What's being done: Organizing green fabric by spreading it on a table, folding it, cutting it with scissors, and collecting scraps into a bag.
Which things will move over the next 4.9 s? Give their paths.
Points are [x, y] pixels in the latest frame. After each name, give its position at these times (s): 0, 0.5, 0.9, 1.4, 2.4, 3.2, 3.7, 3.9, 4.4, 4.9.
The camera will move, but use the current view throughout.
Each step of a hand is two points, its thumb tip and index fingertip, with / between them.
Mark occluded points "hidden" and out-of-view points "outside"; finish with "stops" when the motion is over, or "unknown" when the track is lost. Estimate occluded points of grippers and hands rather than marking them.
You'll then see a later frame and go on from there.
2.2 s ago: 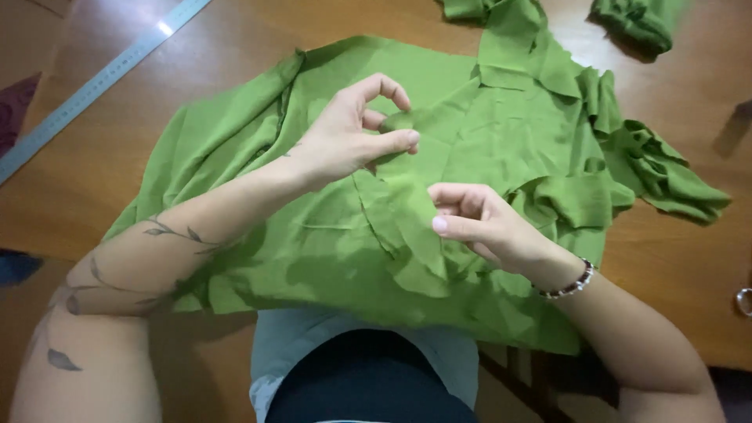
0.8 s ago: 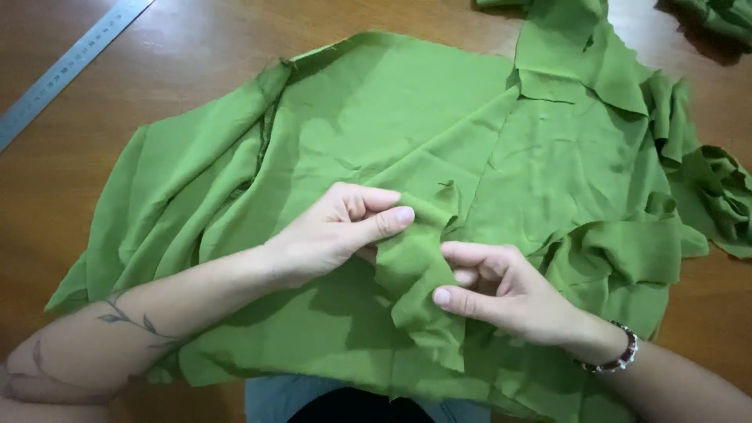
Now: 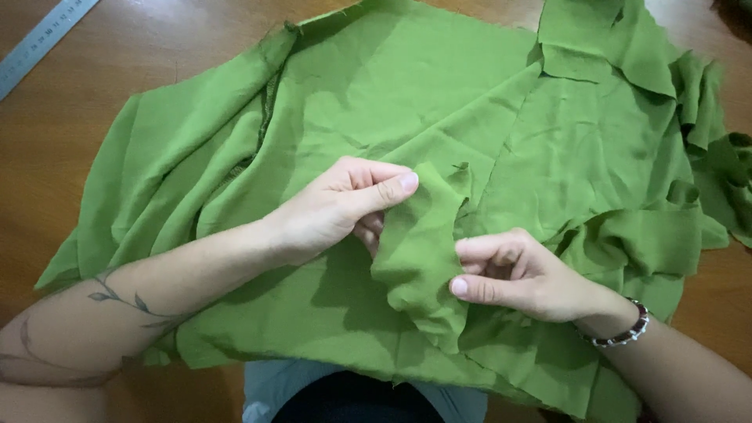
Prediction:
narrow green fabric scrap: [421, 249] [459, 270] [452, 276] [453, 277] [463, 268] [460, 288] [438, 316] [437, 328] [426, 298] [420, 298]
left hand: [415, 181]/[446, 182] [440, 416]/[475, 337] [444, 237]/[443, 245] [436, 218]/[419, 259] [431, 262]/[439, 249] [451, 295]/[450, 291] [424, 281]/[458, 233] [441, 285]/[466, 274] [424, 225]/[449, 202] [424, 207]/[442, 227]
right hand: [443, 297]/[419, 272] [450, 262]/[421, 249] [458, 261]/[436, 281] [466, 272]/[444, 297] [470, 258]/[445, 287] [445, 270]/[431, 297] [447, 348]/[474, 355] [448, 339]/[475, 337] [436, 352]/[499, 348] [437, 361]/[499, 354]

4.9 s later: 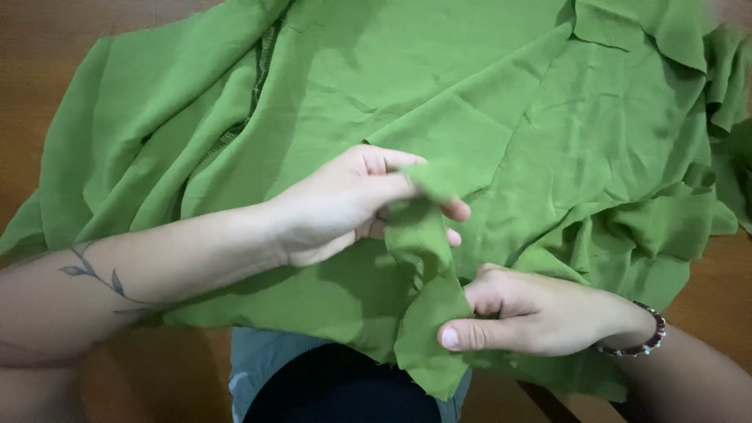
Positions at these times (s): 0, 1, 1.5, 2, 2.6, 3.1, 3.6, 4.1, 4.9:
narrow green fabric scrap: [428, 280] [466, 222] [452, 223] [454, 225] [460, 191] [472, 190] [476, 192] [488, 163] [480, 186]
left hand: [437, 184]/[456, 206] [381, 71]/[430, 109] [405, 103]/[383, 132] [404, 101]/[382, 125] [368, 48]/[378, 47] [369, 54]/[362, 77] [353, 48]/[356, 72] [364, 169]/[354, 182] [374, 221]/[356, 229]
right hand: [442, 344]/[505, 337] [558, 322]/[545, 313] [533, 255]/[523, 258] [536, 242]/[534, 252] [581, 227]/[563, 226] [571, 214]/[565, 197] [574, 219]/[569, 196] [580, 261]/[574, 247] [568, 309]/[544, 267]

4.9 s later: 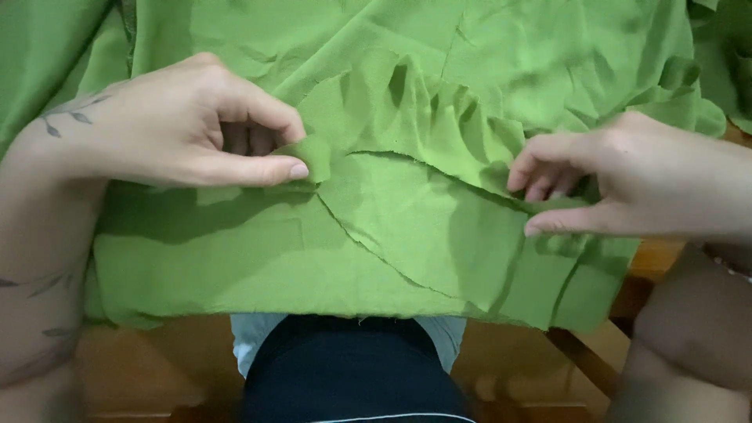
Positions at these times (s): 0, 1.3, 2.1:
narrow green fabric scrap: [425, 123] [414, 176] [423, 186]
left hand: [301, 182]/[287, 194] [336, 159]/[354, 152] [354, 182]/[386, 132]
right hand: [541, 243]/[516, 202] [475, 175]/[480, 159] [487, 206]/[497, 180]

